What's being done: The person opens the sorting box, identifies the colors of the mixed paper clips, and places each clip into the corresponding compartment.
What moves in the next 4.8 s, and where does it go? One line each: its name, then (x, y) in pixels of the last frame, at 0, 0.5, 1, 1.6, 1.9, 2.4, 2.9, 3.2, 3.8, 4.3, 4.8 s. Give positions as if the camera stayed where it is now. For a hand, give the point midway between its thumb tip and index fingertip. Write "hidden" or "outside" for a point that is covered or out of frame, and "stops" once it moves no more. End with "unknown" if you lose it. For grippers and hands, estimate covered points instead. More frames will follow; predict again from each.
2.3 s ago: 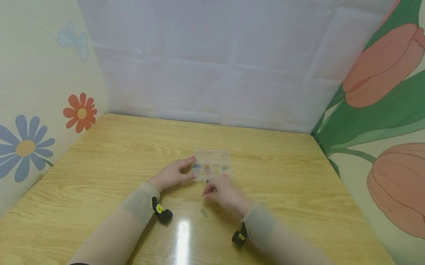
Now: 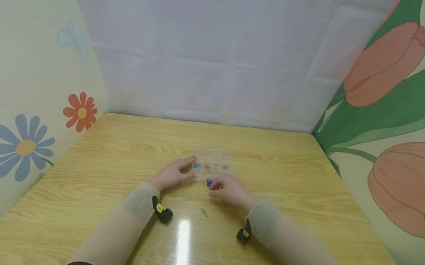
green paper clip: (205, 213) (204, 212) (202, 215) (210, 202) (215, 194) (221, 179) (225, 169) (226, 167) (225, 167) hidden hidden
right hand: (202, 193) (197, 211) (197, 216) (202, 202) (207, 194) (214, 180) (219, 170) (220, 167) stops

